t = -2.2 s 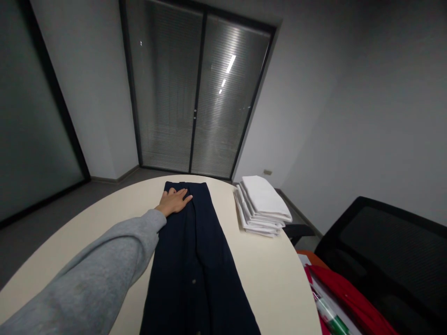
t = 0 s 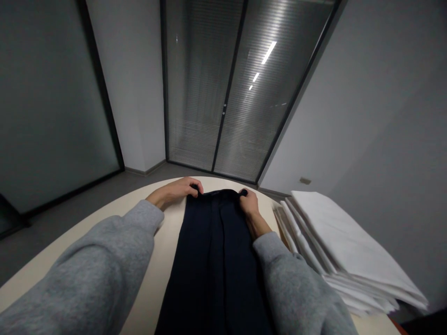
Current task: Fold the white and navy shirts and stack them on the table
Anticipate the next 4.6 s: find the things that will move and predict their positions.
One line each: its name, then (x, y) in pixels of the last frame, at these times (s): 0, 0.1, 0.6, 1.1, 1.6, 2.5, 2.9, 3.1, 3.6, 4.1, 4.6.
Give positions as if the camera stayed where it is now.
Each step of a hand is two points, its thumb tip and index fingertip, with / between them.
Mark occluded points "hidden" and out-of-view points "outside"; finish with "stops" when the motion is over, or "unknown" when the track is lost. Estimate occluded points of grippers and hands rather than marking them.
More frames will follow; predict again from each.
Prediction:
navy shirt: (215, 270) (215, 274) (213, 284) (216, 296) (218, 326) outside outside outside outside outside outside
left hand: (197, 196)/(203, 194) (194, 202)/(202, 203) (192, 217)/(206, 220) (187, 234)/(195, 237) (212, 229)/(218, 211) (216, 243)/(217, 216) (213, 237)/(216, 216) (208, 267)/(217, 237) unknown
right hand: (236, 192)/(238, 194) (237, 194)/(239, 195) (244, 211)/(238, 209) (251, 229)/(244, 222) (252, 240)/(243, 234) (213, 224)/(216, 210) (214, 224)/(218, 211) (221, 252)/(221, 225) unknown

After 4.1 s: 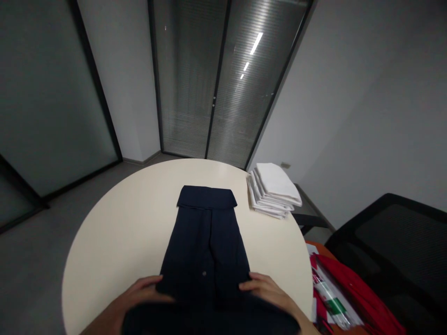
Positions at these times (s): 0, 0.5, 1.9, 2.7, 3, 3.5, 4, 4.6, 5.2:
navy shirt: (207, 259) (207, 232) (206, 239) (209, 240) (209, 241) (210, 246) (210, 246) (209, 248) (209, 251)
left hand: (158, 288)/(172, 267) (185, 235)/(181, 209) (175, 257)/(184, 245) (179, 261)/(185, 242) (178, 262)/(182, 252) (176, 227)/(176, 218) (189, 196)/(185, 187) (182, 206)/(186, 202) (205, 212)/(207, 197)
right hand: (252, 312)/(238, 291) (232, 220)/(228, 223) (245, 262)/(237, 250) (253, 266)/(251, 260) (252, 269)/(258, 279) (262, 265)/(258, 262) (237, 200)/(237, 195) (237, 213)/(234, 204) (212, 198)/(210, 185)

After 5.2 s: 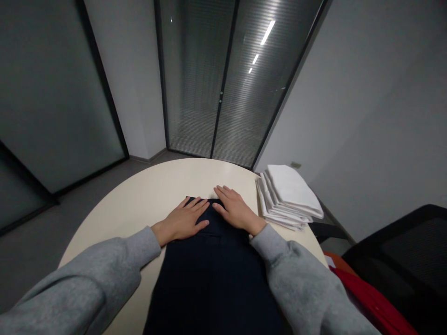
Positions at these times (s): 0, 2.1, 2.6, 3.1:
navy shirt: (212, 270) (205, 277) (192, 272) (191, 276)
right hand: (217, 208)/(215, 192) (222, 320)/(217, 316) (204, 313)/(202, 310) (194, 327)/(198, 311)

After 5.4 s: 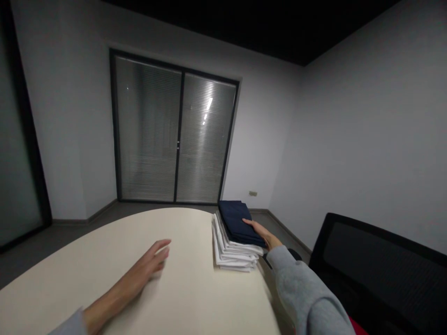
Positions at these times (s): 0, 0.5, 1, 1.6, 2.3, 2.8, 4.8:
navy shirt: (239, 223) (153, 236) (52, 250) (51, 240) outside (175, 330) (184, 280)
stack of folded white shirts: (235, 249) (137, 279) (36, 292) stops
right hand: (241, 217)/(239, 219) (165, 229)/(171, 219) (118, 258)/(124, 253) (156, 302)/(158, 293) (212, 275)/(213, 265) (224, 270)/(225, 264) unknown

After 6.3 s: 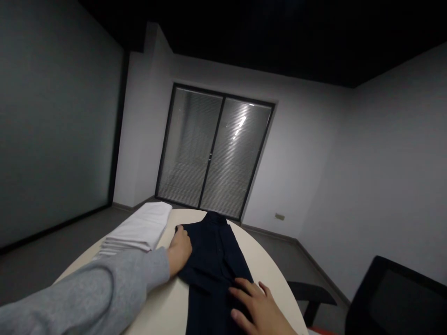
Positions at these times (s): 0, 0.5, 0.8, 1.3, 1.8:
navy shirt: (213, 272) (216, 289) (227, 304) (214, 296) (214, 296)
right hand: (228, 317)/(226, 295) (240, 312)/(235, 305) (277, 301)/(272, 291) outside/(227, 307) outside/(215, 308)

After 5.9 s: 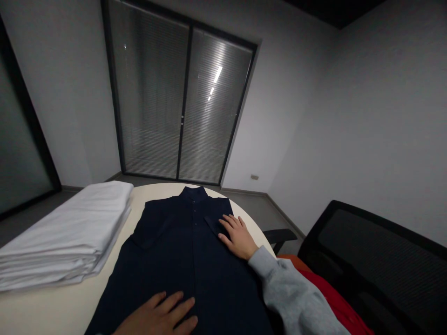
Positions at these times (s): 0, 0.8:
left hand: (183, 330)/(202, 320) (170, 228)/(163, 219)

